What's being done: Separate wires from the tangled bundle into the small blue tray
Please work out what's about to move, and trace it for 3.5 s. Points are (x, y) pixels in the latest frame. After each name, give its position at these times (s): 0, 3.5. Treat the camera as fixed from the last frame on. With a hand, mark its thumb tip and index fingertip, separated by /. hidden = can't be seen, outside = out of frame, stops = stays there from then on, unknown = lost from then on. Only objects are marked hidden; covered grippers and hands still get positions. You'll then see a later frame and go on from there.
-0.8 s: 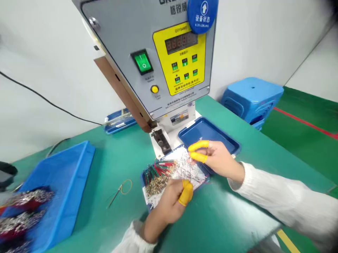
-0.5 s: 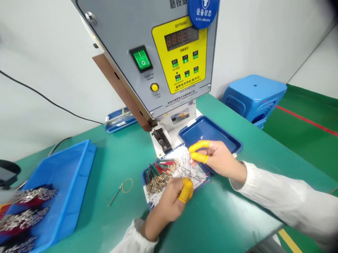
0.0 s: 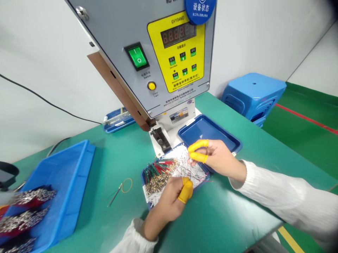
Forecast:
small bunch of thin white wires: (186, 171) (187, 181)
left hand: (193, 186)/(186, 200) (190, 184)/(189, 185)
right hand: (191, 160)/(191, 153) (188, 185)/(188, 179)

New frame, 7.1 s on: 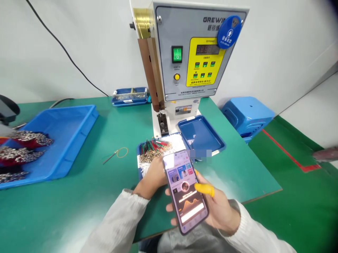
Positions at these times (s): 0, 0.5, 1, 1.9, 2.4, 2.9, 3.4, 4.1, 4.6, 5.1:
black smartphone: (185, 191) (182, 194) (181, 191) (180, 190) (179, 191) (182, 181) (180, 183) stops
right hand: (195, 179)/(175, 179) (192, 185)/(176, 172) (191, 194)/(177, 171) (191, 198)/(177, 173) (197, 224)/(179, 170) (185, 202)/(186, 165) (187, 215)/(184, 165) (192, 210)/(182, 171) (191, 194)/(181, 170) (188, 211)/(181, 173)

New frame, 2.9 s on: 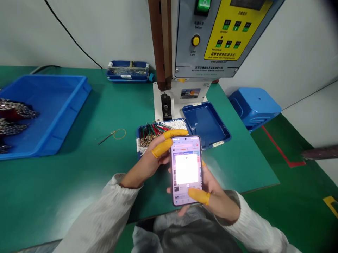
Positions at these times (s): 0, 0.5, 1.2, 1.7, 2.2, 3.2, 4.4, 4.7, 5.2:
black smartphone: (186, 170) (184, 172) (184, 172) (185, 168) (184, 170) (189, 183) (252, 226) outside (267, 243)
left hand: (175, 141)/(186, 135) (173, 141)/(185, 135) (175, 144)/(186, 134) (177, 144)/(186, 133) (177, 144)/(187, 133) (182, 148)/(193, 142) (132, 200)/(133, 195) (131, 201)/(131, 192) (134, 201)/(133, 182)
right hand: (188, 191)/(190, 153) (192, 207)/(188, 153) (197, 201)/(186, 159) (197, 184)/(185, 159) (193, 202)/(185, 161) (206, 203)/(187, 165) (245, 183)/(219, 201) (255, 224)/(247, 247) (233, 225)/(243, 246)

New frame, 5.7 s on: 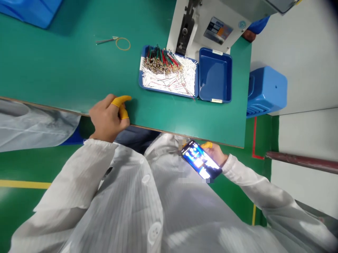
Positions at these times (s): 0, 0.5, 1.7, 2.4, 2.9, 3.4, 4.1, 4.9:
black smartphone: (201, 162) (199, 160) (183, 156) (177, 154) (176, 142) hidden hidden hidden
left hand: (124, 114)/(127, 99) (125, 110)/(129, 100) (123, 115)/(125, 113) (120, 108)/(125, 100) (143, 72)/(153, 63) (165, 55)/(177, 54) (177, 73)/(178, 75) (182, 69)/(182, 71)
right hand: (201, 147)/(194, 152) (200, 145)/(193, 150) (164, 156)/(167, 156) (167, 153)/(175, 151) (191, 131)/(180, 127) (205, 75)/(196, 72) (194, 76)/(189, 73) (191, 72)/(186, 66)

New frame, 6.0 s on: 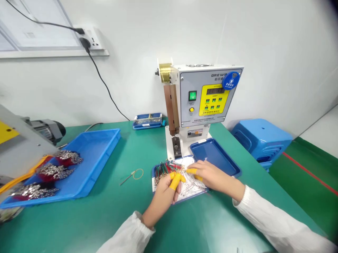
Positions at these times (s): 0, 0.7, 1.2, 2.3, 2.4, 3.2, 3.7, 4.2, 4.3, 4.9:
left hand: (181, 177)/(181, 187) (188, 183)/(186, 193) (187, 185)/(187, 193) (187, 185)/(186, 197) (187, 185)/(187, 196) (188, 186)/(186, 198) stops
right hand: (195, 175)/(187, 174) (191, 170)/(187, 168) (196, 165)/(195, 160) (198, 165)/(198, 159) (198, 165)/(197, 160) (198, 166)/(196, 161) (194, 173)/(194, 165) (191, 180)/(188, 171) (191, 178)/(189, 173) (192, 177)/(191, 173)

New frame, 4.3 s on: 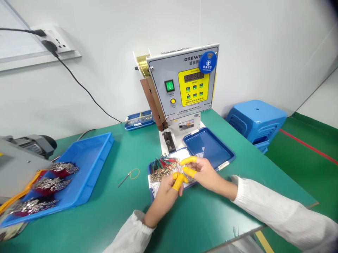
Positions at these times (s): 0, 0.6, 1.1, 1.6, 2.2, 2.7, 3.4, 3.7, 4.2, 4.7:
left hand: (182, 177)/(180, 194) (183, 178)/(181, 193) (184, 180)/(181, 195) (184, 180)/(180, 196) (183, 179)/(181, 193) (188, 180)/(188, 189) (189, 182)/(190, 183) (188, 181)/(189, 184) (184, 176)/(187, 179) (181, 175)/(184, 186)
right hand: (182, 171)/(180, 166) (183, 170)/(183, 167) (187, 161)/(187, 156) (186, 163)/(186, 159) (184, 176)/(181, 164) (181, 178)/(180, 171) (182, 178)/(187, 178) (181, 180)/(184, 177) (191, 158)/(186, 156) (189, 171)/(185, 169)

